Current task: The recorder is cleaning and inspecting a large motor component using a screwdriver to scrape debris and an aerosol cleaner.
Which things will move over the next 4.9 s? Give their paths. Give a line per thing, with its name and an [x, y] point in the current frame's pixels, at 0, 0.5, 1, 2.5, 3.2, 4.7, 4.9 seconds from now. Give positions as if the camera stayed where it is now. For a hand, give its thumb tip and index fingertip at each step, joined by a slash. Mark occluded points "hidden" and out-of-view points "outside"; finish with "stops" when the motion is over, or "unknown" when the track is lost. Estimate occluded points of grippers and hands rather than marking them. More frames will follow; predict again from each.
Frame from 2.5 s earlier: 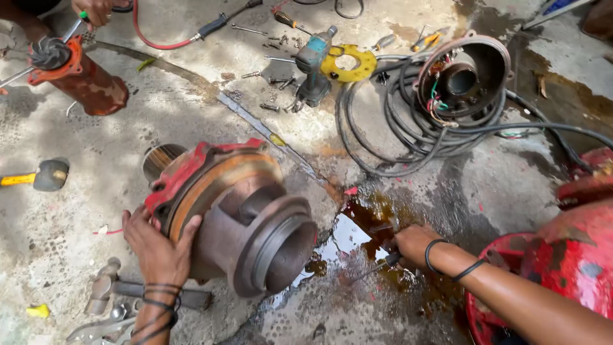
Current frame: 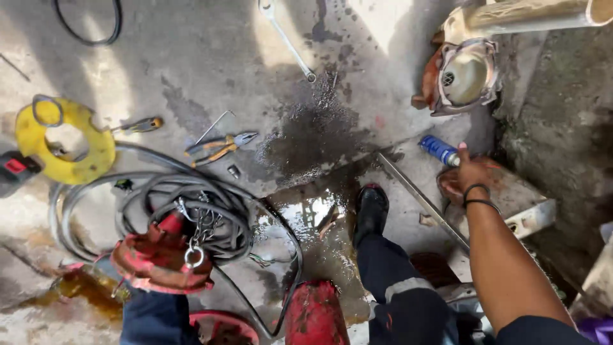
blue aerosol spray can with red straw: [441, 150] [468, 158] [319, 262] outside outside outside outside
right hand: [451, 148]/[461, 166] [472, 167]/[500, 172] [354, 281]/[371, 251] outside outside outside outside

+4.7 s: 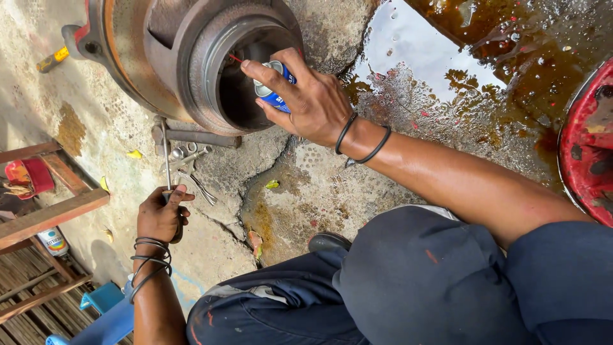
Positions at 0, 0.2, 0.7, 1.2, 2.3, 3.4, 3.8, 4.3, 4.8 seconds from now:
long screwdriver with black and yellow handle: [169, 177] [179, 177] [190, 184] [191, 190] [203, 204] stops
left hand: [181, 189]/[182, 192] [191, 189]/[191, 195] [197, 196]/[196, 204] [198, 199]/[198, 209] [206, 209]/[209, 230] [204, 210]/[207, 229] [205, 211]/[206, 225] [204, 213]/[204, 223] [206, 213]/[206, 218]
right hand: [266, 96]/[247, 63] [269, 92]/[253, 59] [268, 90]/[255, 56] [261, 105]/[244, 73] [256, 89]/[241, 57] [262, 91]/[254, 55] [268, 89]/[259, 52] [270, 94]/[258, 58] [269, 99]/[257, 64]

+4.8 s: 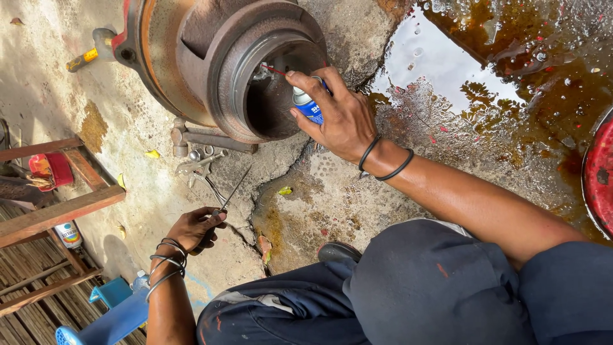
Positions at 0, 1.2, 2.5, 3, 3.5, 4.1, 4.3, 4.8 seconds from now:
blue aerosol spray can with red straw: [311, 102] [318, 97] [306, 99] [304, 99] [430, 104] [417, 90] [416, 98] [373, 97]
long screwdriver with black and yellow handle: [226, 203] [225, 198] [224, 201] [223, 201] [225, 203] [253, 196] [248, 194] [142, 127]
left hand: [224, 214]/[223, 219] [221, 207]/[222, 214] [222, 210]/[222, 220] [221, 210]/[222, 221] [221, 212]/[219, 233] [245, 215]/[241, 224] [241, 211]/[240, 220] [151, 211]/[182, 199]
right hand: [298, 108]/[292, 76] [299, 106]/[306, 66] [289, 106]/[291, 72] [286, 109]/[292, 72] [405, 102]/[449, 69] [398, 96]/[424, 62] [395, 106]/[425, 65] [475, 24]/outside

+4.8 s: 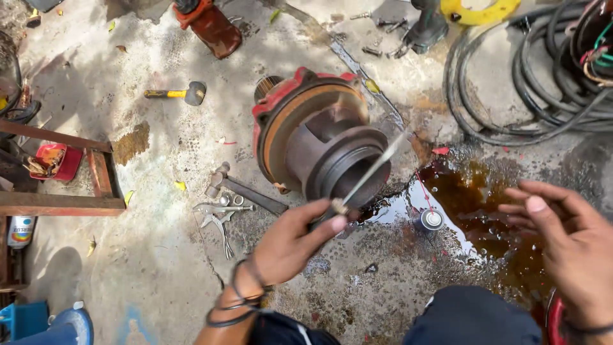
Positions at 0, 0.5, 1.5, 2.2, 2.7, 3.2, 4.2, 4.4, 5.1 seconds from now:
long screwdriver with black and yellow handle: [359, 184] [404, 139] [383, 171] [374, 173] [371, 164] [368, 163] [371, 165] stops
large pump impeller and rotor assembly with red flange: [318, 139] [318, 139] [303, 137] [310, 135] stops
left hand: [343, 228]/[347, 229] [366, 173]/[368, 150] [261, 152]/[234, 139] [269, 158]/[237, 141] [271, 157]/[238, 142] stops
right hand: [523, 207]/[519, 188] [389, 195]/[394, 176] [412, 185]/[411, 167] [392, 185]/[403, 170] [380, 176]/[393, 157] [379, 174]/[389, 156] [382, 175]/[395, 158] [382, 174]/[393, 159] [386, 176]/[398, 162]

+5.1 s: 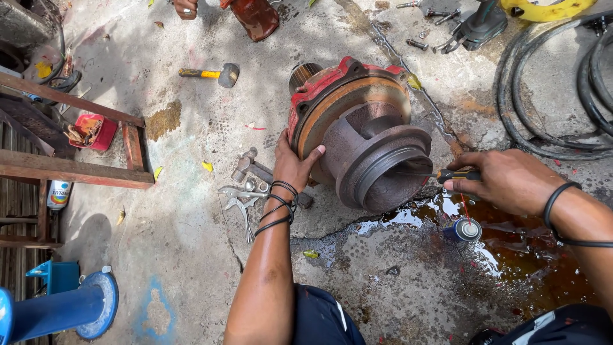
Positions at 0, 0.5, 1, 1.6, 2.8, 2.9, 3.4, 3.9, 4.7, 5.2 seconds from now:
long screwdriver with black and yellow handle: [431, 175] [429, 176] [433, 178] [436, 168] [423, 174] [429, 165] [429, 173] [423, 173] [451, 172] [547, 103]
large pump impeller and rotor assembly with red flange: [357, 132] [357, 133] [358, 133] [364, 131] [341, 141] [343, 142] [339, 143] [341, 140] [358, 133] [377, 141]
left hand: [322, 149]/[284, 130] [322, 149]/[284, 130] [321, 147]/[285, 127] [327, 143]/[289, 126] [314, 139]/[293, 125] [316, 140]/[292, 125] [315, 144]/[295, 126] [313, 143]/[291, 126] [316, 153]/[290, 132] [458, 256]/[429, 226]
right hand: [449, 186]/[460, 172] [448, 186]/[458, 170] [451, 190]/[459, 171] [449, 179]/[455, 166] [428, 187]/[437, 177] [433, 181]/[434, 168] [442, 181]/[441, 175] [428, 181]/[437, 176] [463, 182]/[477, 175] [567, 116]/[586, 118]

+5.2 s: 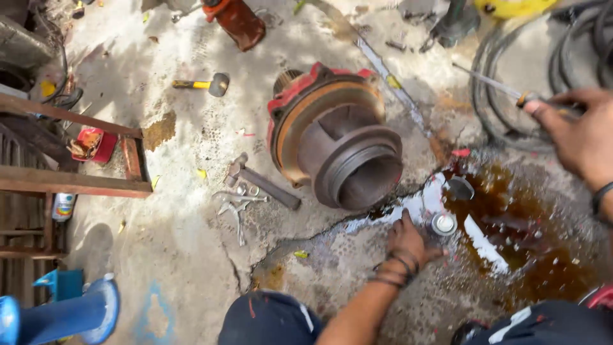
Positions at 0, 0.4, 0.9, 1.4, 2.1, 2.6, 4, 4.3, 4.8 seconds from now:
blue aerosol spray can with red straw: [442, 225] [432, 224] [264, 57] [136, 11] hidden hidden hidden hidden hidden
long screwdriver with black and yellow handle: [512, 94] [493, 92] [486, 79] [453, 100] [449, 106] [464, 127] [447, 145] stops
large pump impeller and rotor assembly with red flange: [332, 137] [332, 137] [332, 137] [332, 137] [332, 137] [321, 155] [321, 146] stops
left hand: [443, 254]/[415, 225] [444, 232]/[423, 214] [265, 52]/[240, 46] outside/[109, 16] [251, 104]/[229, 88] [292, 180]/[258, 145] [286, 176]/[255, 151] [286, 176]/[256, 151] [281, 174]/[258, 150]
right hand: [532, 105]/[551, 105] [514, 104]/[543, 106] [495, 91]/[516, 95] [465, 112]/[482, 109] [462, 117]/[479, 116] [476, 139]/[493, 153] [453, 156]/[474, 152] stops

